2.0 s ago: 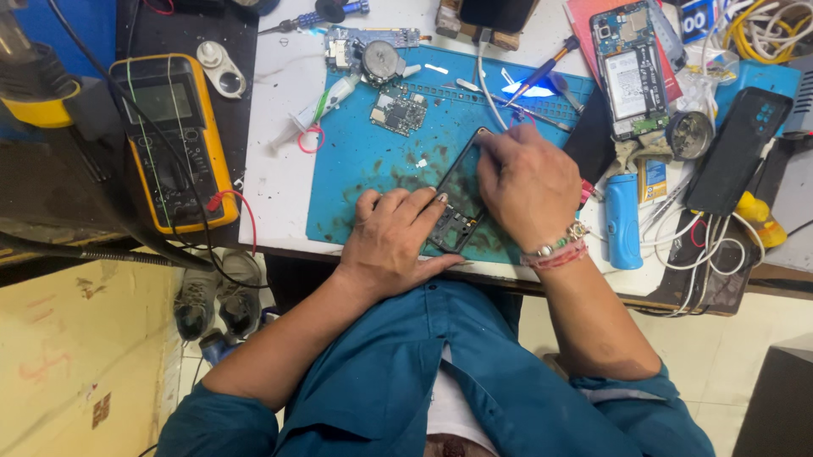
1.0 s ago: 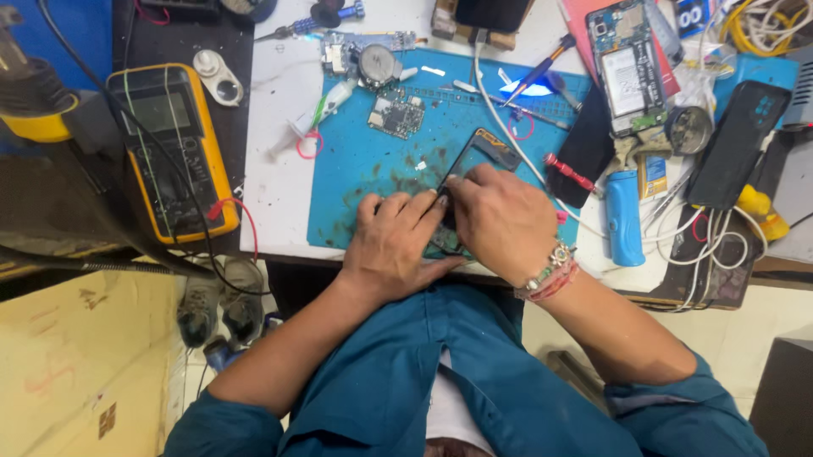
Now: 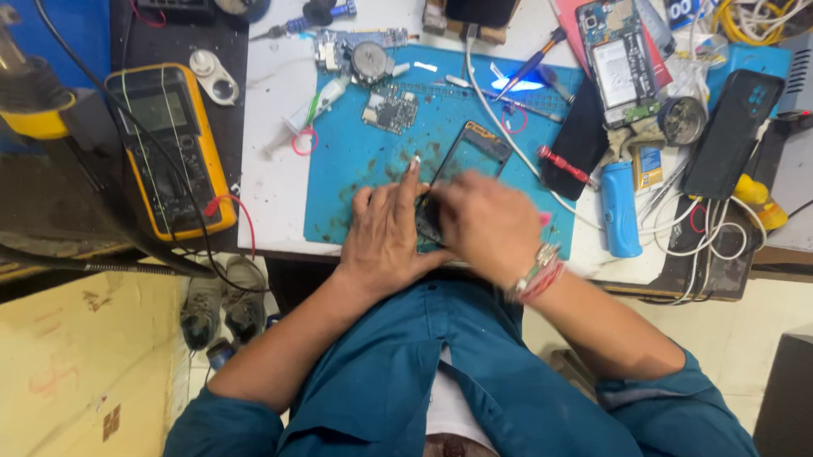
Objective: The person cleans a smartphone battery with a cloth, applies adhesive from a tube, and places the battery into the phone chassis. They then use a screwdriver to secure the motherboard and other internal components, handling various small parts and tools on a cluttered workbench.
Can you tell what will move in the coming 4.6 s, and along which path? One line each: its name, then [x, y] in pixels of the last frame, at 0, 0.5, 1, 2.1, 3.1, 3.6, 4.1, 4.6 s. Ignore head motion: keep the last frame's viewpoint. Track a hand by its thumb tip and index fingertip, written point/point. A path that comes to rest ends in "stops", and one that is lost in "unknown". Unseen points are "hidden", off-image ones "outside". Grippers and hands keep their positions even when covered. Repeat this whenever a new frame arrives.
black phone chassis frame: [462, 175] [459, 180] [463, 179] [462, 181] [451, 107] [404, 76] [472, 197] [462, 203]
small pink cleaning brush with white tip: [545, 220] [542, 227] [530, 245] [500, 193] [508, 202] [456, 169] [549, 190] [475, 194]
left hand: [455, 260]/[413, 161] [437, 255]/[431, 145] [428, 247]/[437, 148] [467, 252]/[435, 170] [395, 127]/[400, 121] [347, 100]/[364, 92] [412, 219]/[437, 202] [438, 241]/[409, 177]
right hand: [445, 209]/[438, 196] [441, 217]/[440, 207] [428, 243]/[428, 228] [501, 202]/[504, 189] [415, 221]/[399, 156] [433, 159]/[441, 135] [550, 199]/[550, 174] [478, 208]/[475, 180]

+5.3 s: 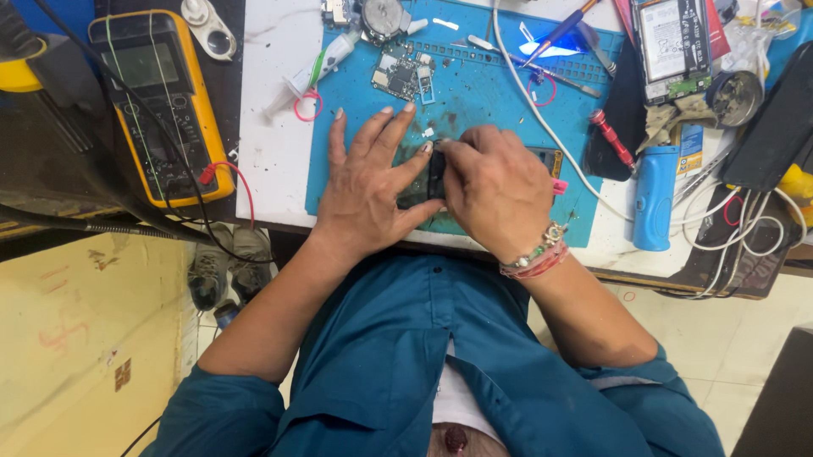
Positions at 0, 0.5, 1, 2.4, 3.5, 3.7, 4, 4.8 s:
black phone chassis frame: [489, 171] [493, 165] [496, 169] [483, 170] [500, 160] [498, 161] [468, 197] [475, 167]
small pink cleaning brush with white tip: [558, 187] [558, 202] [560, 195] [557, 176] [563, 178] [560, 182] [601, 196] [619, 169]
left hand: [441, 211]/[427, 153] [438, 209]/[430, 151] [438, 212]/[429, 154] [439, 205]/[432, 155] [440, 207]/[432, 143] [437, 205]/[436, 143] [450, 223]/[437, 161] [462, 236]/[448, 143]
right hand: [452, 167]/[445, 150] [450, 198]/[437, 176] [448, 210]/[444, 167] [446, 151]/[446, 140] [447, 196]/[446, 180] [450, 196]/[448, 170] [486, 198]/[482, 183] [515, 118]/[518, 110]

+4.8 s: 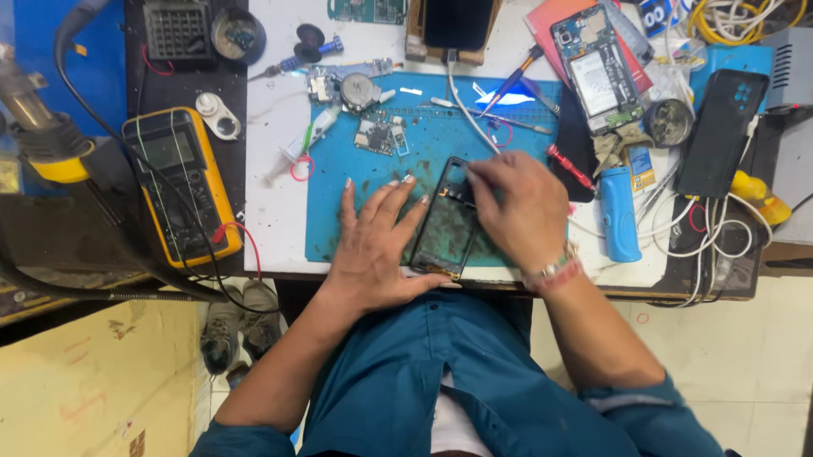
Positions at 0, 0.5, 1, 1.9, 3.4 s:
black phone chassis frame: [448, 221] [440, 225] [441, 220] [444, 221] [472, 223]
small pink cleaning brush with white tip: [569, 209] [547, 197] [551, 190] [544, 217] [530, 247]
left hand: [446, 283]/[422, 203] [444, 282]/[424, 206] [443, 288]/[422, 207] [446, 288]/[424, 209] [467, 248]/[479, 228]
right hand: [474, 177]/[476, 170] [447, 188]/[445, 185] [453, 170]/[455, 166] [442, 214]/[441, 208] [524, 253]/[538, 234]

